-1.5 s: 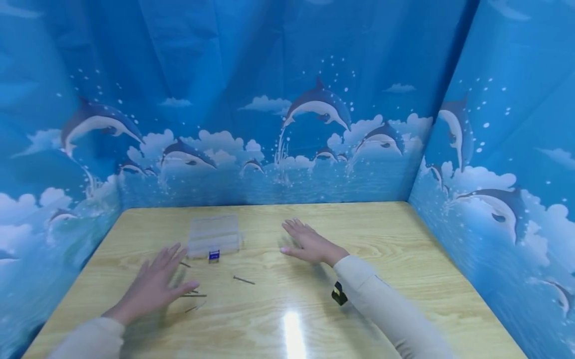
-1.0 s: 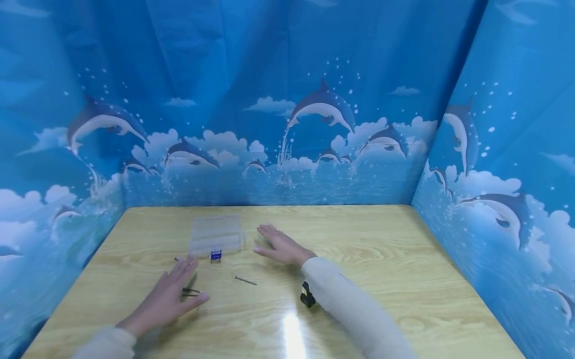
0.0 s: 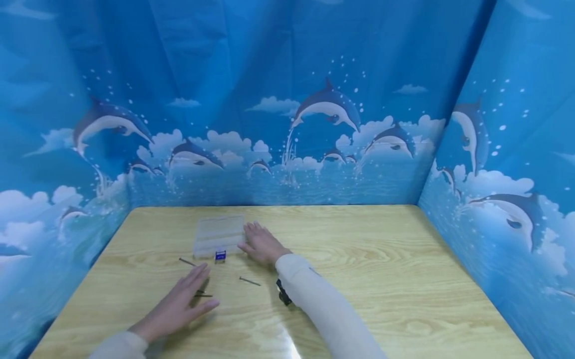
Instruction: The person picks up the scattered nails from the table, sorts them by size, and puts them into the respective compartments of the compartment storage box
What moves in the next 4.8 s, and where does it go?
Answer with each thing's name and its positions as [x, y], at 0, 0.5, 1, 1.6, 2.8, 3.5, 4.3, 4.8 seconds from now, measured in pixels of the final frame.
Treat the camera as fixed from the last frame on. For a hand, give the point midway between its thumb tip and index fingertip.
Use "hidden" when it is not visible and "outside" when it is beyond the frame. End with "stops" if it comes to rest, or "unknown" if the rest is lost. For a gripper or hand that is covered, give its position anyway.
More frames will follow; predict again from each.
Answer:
left hand: [212, 284] [225, 284] [234, 281] [238, 281] stops

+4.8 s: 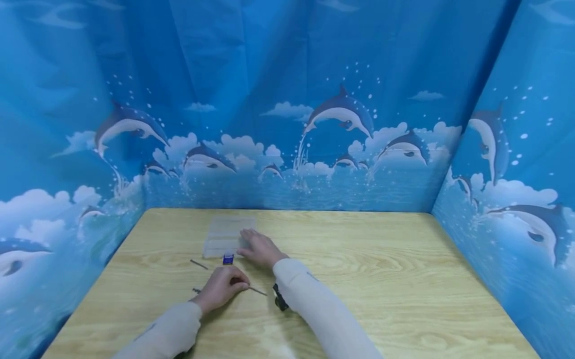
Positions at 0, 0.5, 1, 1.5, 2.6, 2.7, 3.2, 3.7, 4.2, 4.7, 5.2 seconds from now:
long steel nail: [256, 290] [229, 258] [221, 235] [225, 232] [224, 242] stops
left hand: [249, 285] [218, 258] [208, 233] [214, 230] [213, 238] [214, 238] [213, 237] [208, 236] [190, 245] [186, 262] [188, 263]

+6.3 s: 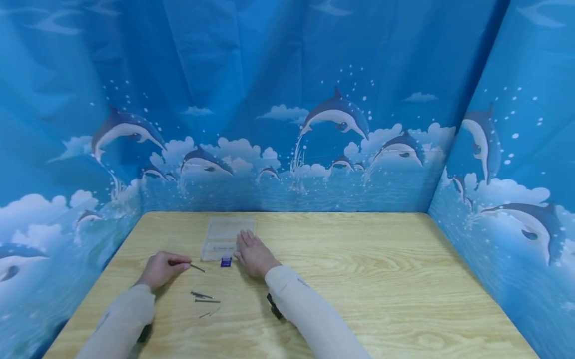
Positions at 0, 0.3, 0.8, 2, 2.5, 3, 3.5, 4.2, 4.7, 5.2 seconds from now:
long steel nail: [197, 267] [196, 268] [196, 268] [215, 238] [221, 240] stops
left hand: [188, 265] [188, 265] [187, 265] [204, 237] [211, 239] [212, 241] [212, 240] [207, 241] [195, 262] [191, 288]

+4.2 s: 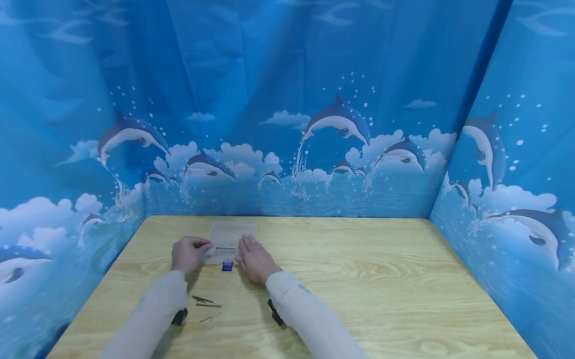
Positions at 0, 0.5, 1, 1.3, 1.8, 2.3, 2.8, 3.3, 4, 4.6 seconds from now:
long steel nail: [203, 299] [203, 299] [203, 299] [203, 299] [206, 299] [204, 300] [202, 302] [193, 302] stops
left hand: [209, 245] [197, 266] [193, 292] [191, 297] [192, 298] [191, 298] [189, 295] [188, 292] [189, 296] [191, 298]

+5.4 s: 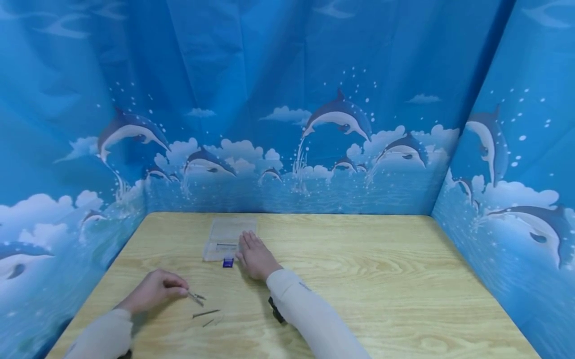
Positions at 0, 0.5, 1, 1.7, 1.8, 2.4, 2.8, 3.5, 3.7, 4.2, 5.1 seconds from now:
long steel nail: [195, 298] [199, 271] [213, 248] [224, 238] [226, 238] [227, 242] stops
left hand: [187, 291] [187, 268] [201, 245] [214, 237] [214, 237] [216, 239] [216, 239] [216, 239] [215, 244] [200, 267] [194, 314]

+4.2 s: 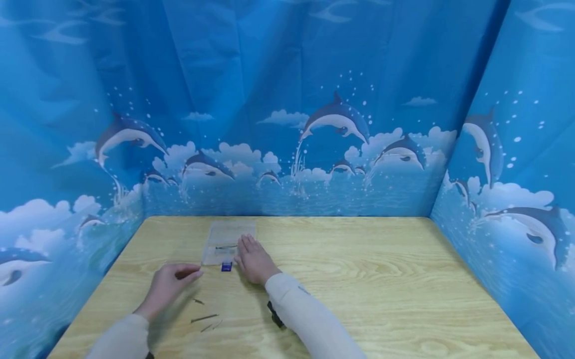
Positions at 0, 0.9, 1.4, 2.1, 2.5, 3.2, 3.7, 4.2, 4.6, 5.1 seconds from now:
long steel nail: [204, 317] [204, 317] [204, 318] [205, 317] [205, 317] [203, 313] [199, 293] [207, 266] [212, 253] [218, 243]
left hand: [199, 271] [192, 318] [193, 324] [193, 324] [193, 324] [188, 317] [185, 298] [194, 269] [199, 255] [206, 244]

